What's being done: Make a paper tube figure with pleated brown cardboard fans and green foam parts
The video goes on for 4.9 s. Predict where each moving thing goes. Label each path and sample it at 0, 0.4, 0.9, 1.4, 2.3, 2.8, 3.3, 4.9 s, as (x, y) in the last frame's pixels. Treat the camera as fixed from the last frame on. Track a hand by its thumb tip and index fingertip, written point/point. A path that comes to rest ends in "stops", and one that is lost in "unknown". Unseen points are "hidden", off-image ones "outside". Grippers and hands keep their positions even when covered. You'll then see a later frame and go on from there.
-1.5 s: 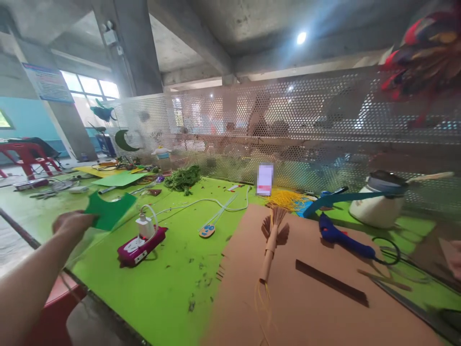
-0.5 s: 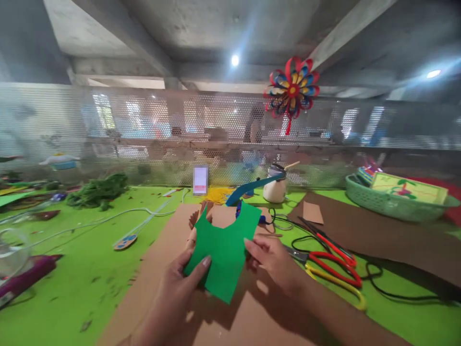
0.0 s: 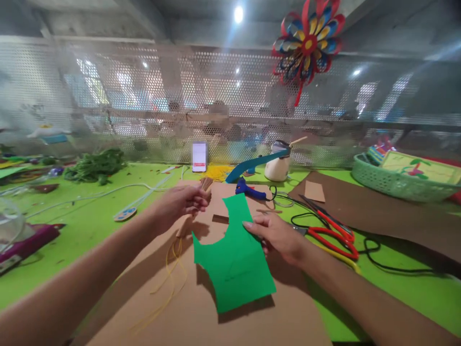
large green foam sheet: (236, 261) (243, 271) (245, 246) (247, 243) (252, 290) (248, 207) (224, 185) (237, 187)
scissors with red and yellow handles: (317, 237) (317, 237) (317, 237) (317, 237) (309, 234) (308, 238) (301, 259) (238, 237)
left hand: (203, 189)/(206, 199) (230, 218)/(220, 228) (220, 210)/(214, 210) (217, 207)/(204, 211) (230, 239)/(223, 244) (211, 204)/(210, 201) (195, 193)/(196, 189) (200, 198)/(203, 195)
right hand: (242, 224)/(252, 239) (239, 228)/(256, 244) (316, 184)/(319, 195) (332, 222)/(321, 210) (320, 243)/(310, 238) (320, 249)/(301, 233) (279, 273)/(276, 267) (229, 243)/(227, 236)

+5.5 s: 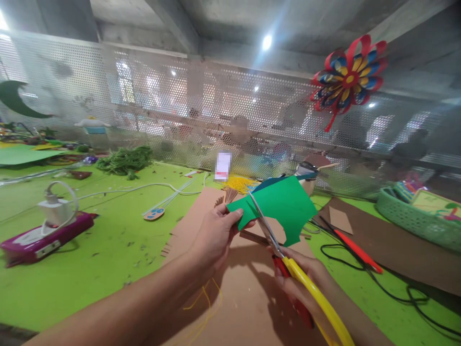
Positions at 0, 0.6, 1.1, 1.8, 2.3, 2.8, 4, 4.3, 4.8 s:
large green foam sheet: (284, 204) (275, 210) (285, 224) stops
small green foam piece: hidden hidden (238, 201) (246, 214) (265, 235) (280, 253) (275, 247) (274, 243) (274, 242)
scissors with red and yellow handles: (283, 258) (284, 261) (328, 253) (368, 276) (372, 273) stops
left hand: (247, 209)/(248, 206) (247, 210)/(249, 206) (241, 203)/(242, 199) (245, 216)/(241, 203) (261, 229)/(256, 224) (276, 250)/(269, 247) (273, 241)/(268, 249) (270, 237)/(266, 245) (271, 237)/(268, 245)
right hand: (271, 248)/(268, 249) (273, 278)/(266, 257) (327, 263)/(319, 248) (376, 280)/(357, 264) (281, 246)/(266, 224) (290, 264)/(281, 257) (282, 234)/(284, 247) (282, 234)/(287, 253) (281, 237)/(282, 252)

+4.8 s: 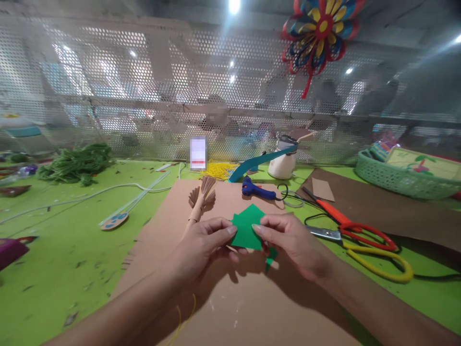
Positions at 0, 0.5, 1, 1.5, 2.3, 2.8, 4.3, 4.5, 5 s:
small green foam piece: (247, 233) (248, 232) (247, 232) (247, 232) (246, 233) (247, 232) (243, 235) (250, 250) (249, 252)
left hand: (242, 229)/(240, 237) (242, 229)/(241, 238) (247, 236)/(241, 241) (241, 232)/(239, 241) (241, 235)/(238, 242) (244, 237)/(239, 242) (242, 247)/(246, 223) (246, 261)/(251, 237) (246, 265)/(252, 239)
right hand: (253, 226)/(258, 241) (253, 225)/(260, 241) (252, 225)/(261, 242) (253, 225)/(262, 242) (253, 225)/(263, 243) (253, 225)/(260, 241) (274, 192)/(275, 206) (298, 168)/(302, 178) (286, 190)/(287, 199)

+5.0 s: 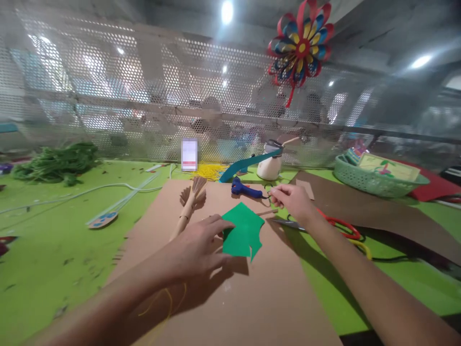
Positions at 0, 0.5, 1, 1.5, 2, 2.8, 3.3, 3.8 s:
large green foam sheet: (246, 219) (246, 219) (246, 219) (246, 219) (246, 219) (246, 219) (244, 225) (229, 217)
small green foam piece: (236, 243) (236, 233) (237, 235) (236, 238) (239, 231) (237, 236) (221, 204) (230, 276)
left hand: (233, 254)/(239, 232) (238, 251)/(242, 227) (242, 255)/(248, 217) (242, 259)/(243, 218) (232, 246)/(231, 213) (236, 251)/(239, 226) (223, 216)/(222, 194) (237, 297)/(235, 259)
right hand: (270, 189)/(271, 197) (249, 233)/(240, 236) (241, 240)/(249, 237) (245, 237)/(251, 232) (246, 231)/(253, 226) (244, 240)/(247, 230) (258, 216)/(261, 222) (249, 237)/(242, 229)

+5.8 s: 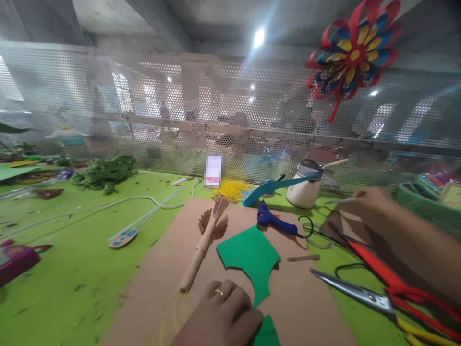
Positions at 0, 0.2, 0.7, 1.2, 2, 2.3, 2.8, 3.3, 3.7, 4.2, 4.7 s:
small green foam piece: (267, 334) outside outside outside outside outside outside stops
white pen: hidden (402, 207) (331, 302) (365, 323) outside outside outside outside outside outside outside
left hand: (256, 331)/(260, 323) outside/(266, 343) (296, 334)/(291, 316) (302, 336)/(296, 330) outside outside outside outside outside outside outside

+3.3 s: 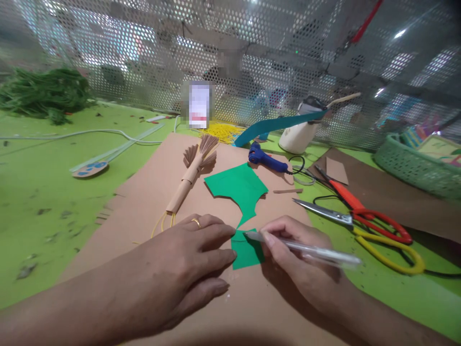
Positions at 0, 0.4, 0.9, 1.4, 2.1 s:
white pen: (304, 248) (302, 256) (318, 244) (297, 262) (296, 260)
right hand: (264, 236)/(262, 245) (262, 247)/(260, 255) (275, 229)/(279, 244) (260, 251)/(258, 261) (261, 251)/(259, 261)

